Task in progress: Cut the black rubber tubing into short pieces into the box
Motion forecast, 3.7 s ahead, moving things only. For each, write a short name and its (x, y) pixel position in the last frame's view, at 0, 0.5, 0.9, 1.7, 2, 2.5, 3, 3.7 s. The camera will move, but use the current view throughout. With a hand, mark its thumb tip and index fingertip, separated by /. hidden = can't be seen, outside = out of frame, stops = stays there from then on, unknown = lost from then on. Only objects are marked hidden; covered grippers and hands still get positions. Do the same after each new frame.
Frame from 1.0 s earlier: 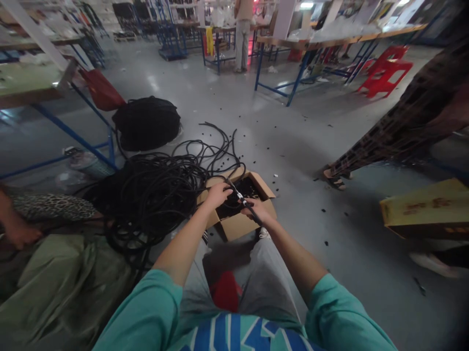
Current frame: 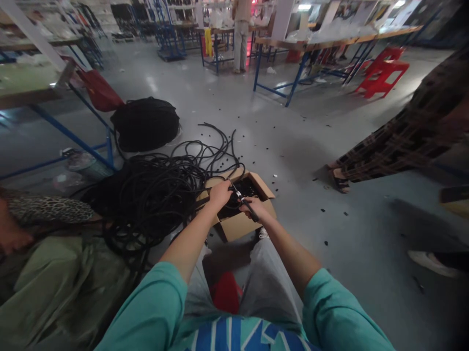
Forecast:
black-handled scissors: (241, 198) (242, 197) (245, 196) (253, 257) (257, 274) (246, 296) (243, 286) (241, 274)
black rubber tubing strand: (229, 188) (229, 188) (227, 185) (207, 230) (200, 253) (211, 276) (215, 267) (213, 256)
left hand: (231, 192)/(232, 187) (231, 192)/(232, 188) (227, 189)/(228, 185) (217, 235)/(216, 224) (211, 255)/(209, 242) (223, 281)/(222, 271) (225, 275)/(220, 263) (222, 259)/(225, 247)
right hand: (241, 210)/(237, 202) (243, 209)/(237, 200) (243, 207)/(240, 200) (247, 279)/(244, 262) (247, 303)/(245, 263) (240, 335)/(236, 278) (237, 323)/(230, 284) (233, 307)/(228, 261)

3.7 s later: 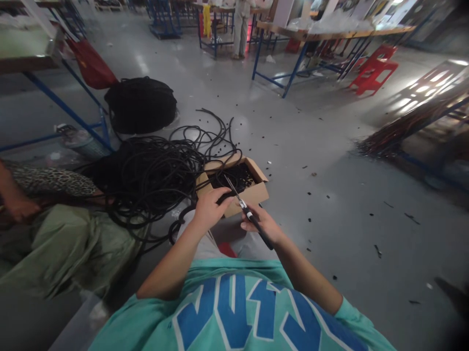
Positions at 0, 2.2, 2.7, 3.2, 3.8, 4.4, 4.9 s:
black-handled scissors: (245, 209) hidden hidden hidden (212, 204) (221, 219) (221, 223)
black rubber tubing strand: (224, 197) hidden (207, 205) (197, 210) (200, 226) (181, 210) (185, 218)

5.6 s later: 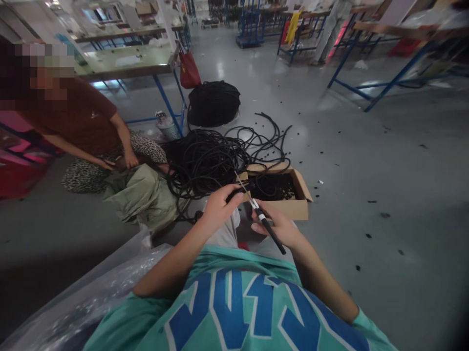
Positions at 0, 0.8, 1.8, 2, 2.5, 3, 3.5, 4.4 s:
black-handled scissors: (257, 209) (279, 193) (282, 181) (283, 179) (276, 201) (277, 212) (275, 208) (280, 184)
black rubber tubing strand: (235, 193) (265, 176) (281, 170) (275, 172) (256, 176) (256, 192) (256, 191) (263, 169)
left hand: (241, 194)/(244, 189) (269, 180)/(269, 176) (279, 174)/(278, 174) (279, 175)/(277, 173) (263, 179)/(263, 177) (264, 196)/(262, 190) (262, 196)/(263, 191) (268, 171)/(270, 170)
right hand: (252, 226)/(248, 203) (276, 203)/(272, 197) unknown

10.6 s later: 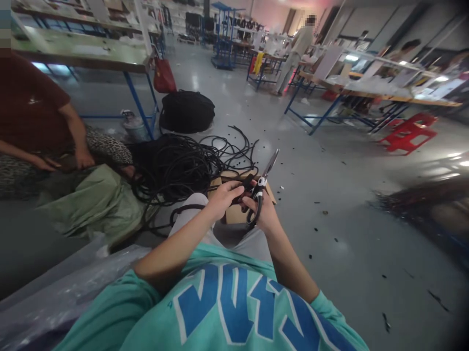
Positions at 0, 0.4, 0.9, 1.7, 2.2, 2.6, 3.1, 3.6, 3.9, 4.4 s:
black-handled scissors: (260, 187) (265, 207) (256, 197) (258, 189) (260, 183) (258, 182) (261, 179) (262, 186) stops
black rubber tubing strand: (240, 185) (236, 181) (240, 184) (247, 176) (250, 173) (248, 172) (247, 170) (246, 167) (247, 171) (247, 174)
left hand: (246, 189)/(247, 189) (242, 182)/(243, 179) (244, 185)/(247, 183) (251, 178)/(250, 175) (254, 174)/(254, 175) (252, 171)/(250, 176) (248, 171)/(250, 172) (249, 170)/(248, 167) (251, 174)/(250, 172) (253, 178)/(253, 176)
right hand: (245, 197)/(250, 183) (256, 217)/(255, 202) (251, 212)/(249, 196) (255, 199)/(251, 192) (256, 192)/(253, 184) (256, 191)/(253, 185) (256, 185)/(255, 182) (257, 192)/(256, 189) (256, 202)/(254, 190) (256, 200)/(254, 186)

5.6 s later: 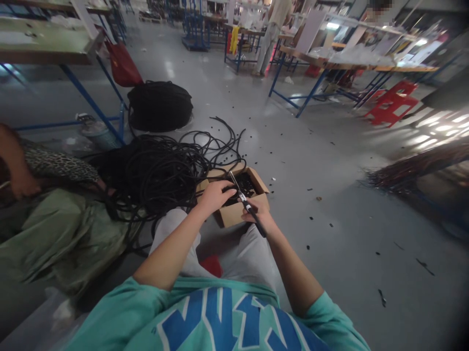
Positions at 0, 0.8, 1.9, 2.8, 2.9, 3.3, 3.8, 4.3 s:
black-handled scissors: (244, 200) (244, 189) (243, 200) (244, 200) (244, 200) (242, 193) (241, 190) (240, 187)
black rubber tubing strand: (229, 188) (230, 182) (227, 186) (227, 186) (227, 184) (227, 179) stops
left hand: (234, 190)/(237, 187) (235, 177)/(233, 184) (235, 192)/(233, 189) (231, 190)/(234, 187) (231, 188)/(233, 185) (228, 184)/(230, 178) (227, 183)/(229, 179) (226, 180)/(227, 177)
right hand: (241, 216)/(237, 201) (241, 199)/(238, 191) (241, 217)/(237, 198) (242, 217)/(236, 202) (242, 214)/(236, 201) (241, 203)/(237, 195) (240, 201)/(235, 193) (239, 198)/(237, 193)

